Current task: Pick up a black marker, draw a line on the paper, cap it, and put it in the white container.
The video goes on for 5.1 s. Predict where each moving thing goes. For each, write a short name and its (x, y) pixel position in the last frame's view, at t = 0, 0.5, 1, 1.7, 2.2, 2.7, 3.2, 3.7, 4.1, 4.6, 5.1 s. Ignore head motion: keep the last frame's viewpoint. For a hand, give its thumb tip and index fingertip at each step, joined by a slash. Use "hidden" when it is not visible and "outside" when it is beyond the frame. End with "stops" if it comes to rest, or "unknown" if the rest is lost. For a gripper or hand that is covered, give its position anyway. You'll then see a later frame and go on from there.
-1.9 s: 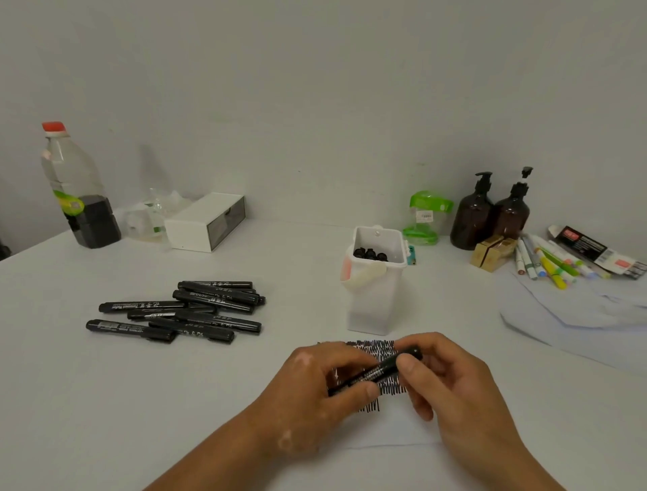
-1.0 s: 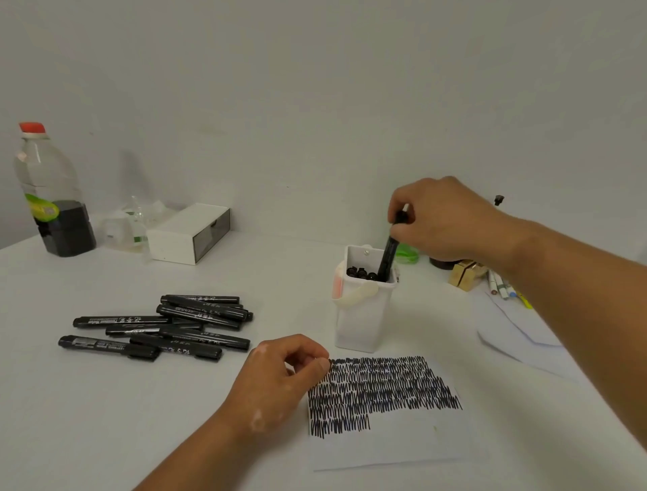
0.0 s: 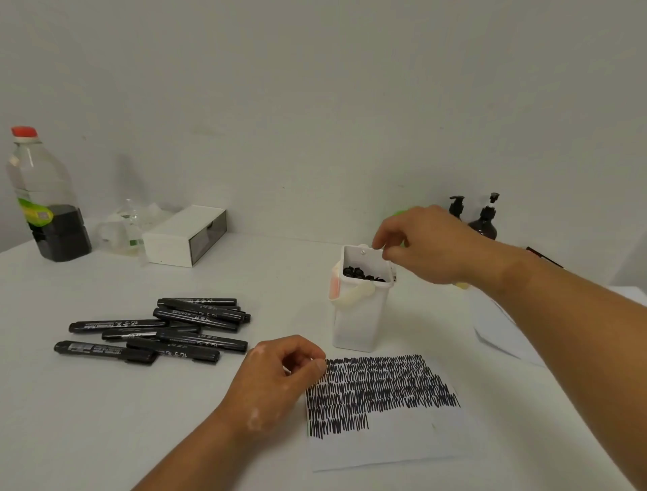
black marker: (105, 351) (105, 351) (105, 351) (116, 366) (275, 371) (351, 370) (363, 385) (378, 390) (390, 394) (433, 373) (404, 394)
left hand: (323, 362)/(326, 361) (314, 366)/(318, 367) (250, 364)/(262, 356) (103, 370)/(119, 356) (273, 378)/(276, 376) (337, 385)/(340, 363) (347, 396)/(353, 380) (363, 400)/(357, 403) (376, 407)/(377, 396) (374, 447)/(360, 388) (358, 452)/(347, 387)
right hand: (391, 247)/(375, 250) (385, 389)/(377, 389) (388, 404)/(388, 402) (382, 405)/(381, 400) (379, 407)/(377, 394) (379, 400)/(375, 380) (382, 389)/(380, 375) (371, 395)/(369, 383) (383, 400)/(371, 393) (416, 362)/(414, 373) (374, 404)/(370, 393)

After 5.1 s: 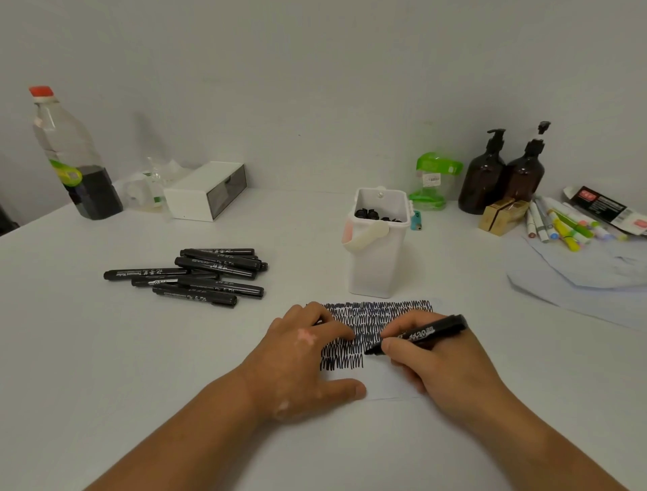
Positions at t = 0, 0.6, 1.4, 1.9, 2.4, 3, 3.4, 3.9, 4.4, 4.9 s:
black marker: (417, 335) (413, 340) (419, 337) (427, 332) (450, 306) (417, 311) (383, 323) (387, 322) (388, 322) (385, 304)
left hand: (367, 389)/(360, 329) (367, 389)/(359, 329) (367, 390)/(359, 331) (366, 388)/(359, 320) (328, 318)/(317, 291) (345, 328)/(354, 312) (350, 328)/(350, 324) (354, 325)/(347, 327) (353, 327)/(343, 329) (365, 321)/(355, 305)
right hand: (384, 344)/(381, 334) (382, 350)/(378, 342) (387, 345)/(385, 338) (396, 340)/(393, 336) (418, 304)/(418, 300) (424, 306)/(415, 310) (400, 322)/(388, 315) (401, 322)/(397, 327) (399, 320)/(396, 328) (397, 309)/(399, 307)

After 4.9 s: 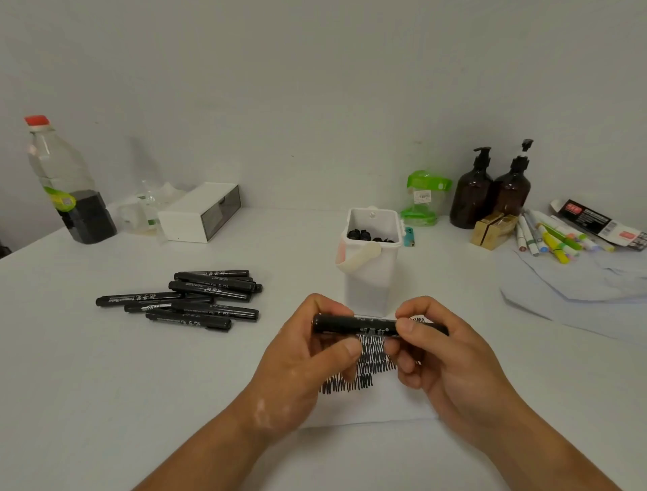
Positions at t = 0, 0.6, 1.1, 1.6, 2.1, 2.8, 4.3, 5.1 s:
black marker: (379, 327) (353, 328) (398, 224) (362, 197) (355, 233) hidden hidden hidden
black marker: (188, 319) (188, 319) (188, 319) (188, 319) (188, 319) (188, 319) (194, 334) (355, 314)
left hand: (359, 346)/(350, 328) (354, 343)/(362, 334) (334, 331)/(336, 337) (313, 321)/(315, 329) (312, 317)/(313, 326) (309, 320)/(311, 327) (204, 336)/(213, 324) (352, 319)/(359, 311)
right hand: (391, 333)/(393, 330) (371, 340)/(377, 323) (436, 183)/(435, 184) (364, 169)/(367, 173) (359, 216)/(370, 226) (381, 234)/(390, 253) (386, 352)/(394, 357) (373, 358)/(382, 343)

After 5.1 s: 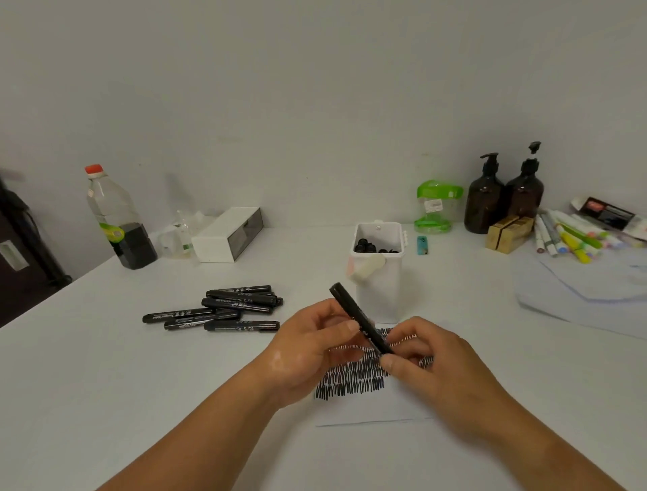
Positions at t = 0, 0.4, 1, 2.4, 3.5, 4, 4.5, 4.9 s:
black marker: (362, 320) (372, 340) (376, 347) (406, 355) (410, 357) (413, 353) (431, 330) (425, 326)
left hand: (359, 325)/(365, 318) (345, 352)/(345, 327) (375, 359)/(391, 348) (372, 399)/(368, 345) (372, 401)/(368, 348) (373, 402)/(367, 348) (318, 353)/(350, 320) (350, 355)/(352, 335)
right hand: (379, 360)/(388, 346) (396, 341)/(399, 333) (366, 354)/(371, 346) (385, 367)/(381, 359) (389, 370)/(385, 365) (389, 363)/(388, 358) (404, 334)/(415, 341) (425, 322)/(415, 325)

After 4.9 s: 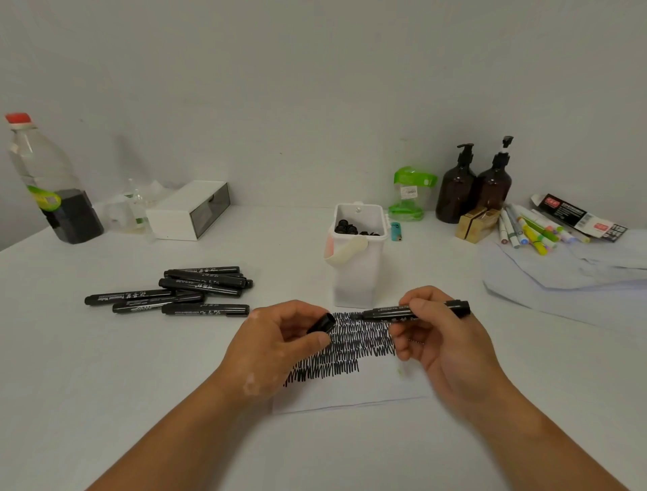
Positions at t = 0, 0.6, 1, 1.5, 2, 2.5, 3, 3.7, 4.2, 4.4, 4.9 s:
black marker: (414, 312) (373, 325) (365, 332) (369, 331) (365, 324) (336, 323) (349, 335) (374, 177) (354, 227) (351, 227) hidden
left hand: (328, 341)/(331, 321) (335, 329)/(340, 325) (333, 320)/(327, 334) (335, 319)/(327, 334) (345, 331)/(333, 325) (333, 313)/(342, 302) (349, 340)/(359, 333) (319, 320)/(323, 317) (321, 318)/(323, 316) (321, 320)/(325, 317) (317, 316)/(319, 314)
right hand: (409, 307)/(399, 310) (381, 329)/(372, 318) (373, 337)/(372, 330) (373, 337)/(373, 328) (374, 332)/(380, 326) (346, 344)/(344, 339) (363, 340)/(356, 317) (378, 141)/(379, 148) (360, 209)/(361, 218) (364, 215)/(366, 227) (381, 196)/(363, 201)

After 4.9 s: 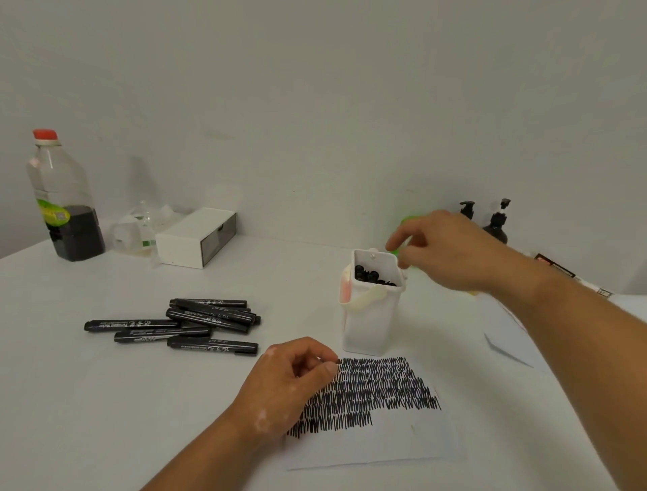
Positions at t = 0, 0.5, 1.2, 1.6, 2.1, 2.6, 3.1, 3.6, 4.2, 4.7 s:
black marker: (212, 345) (212, 345) (213, 350) (286, 336) (375, 373) (390, 387) (404, 391) (413, 396) (429, 390) (418, 398)
left hand: (335, 364)/(337, 362) (325, 371)/(327, 364) (229, 352)/(249, 332) (295, 335)/(307, 321) (344, 364)/(352, 342) (373, 398)/(383, 395) (396, 404)/(385, 408) (403, 408)/(393, 411) (389, 448)/(374, 385) (384, 445)/(368, 386)
right hand: (405, 251)/(387, 253) (394, 406)/(392, 394) (395, 408)/(400, 409) (395, 406)/(397, 405) (392, 411)/(387, 389) (396, 389)/(397, 377) (392, 396)/(389, 390) (398, 404)/(392, 395) (408, 395)/(395, 391) (393, 409)/(386, 399)

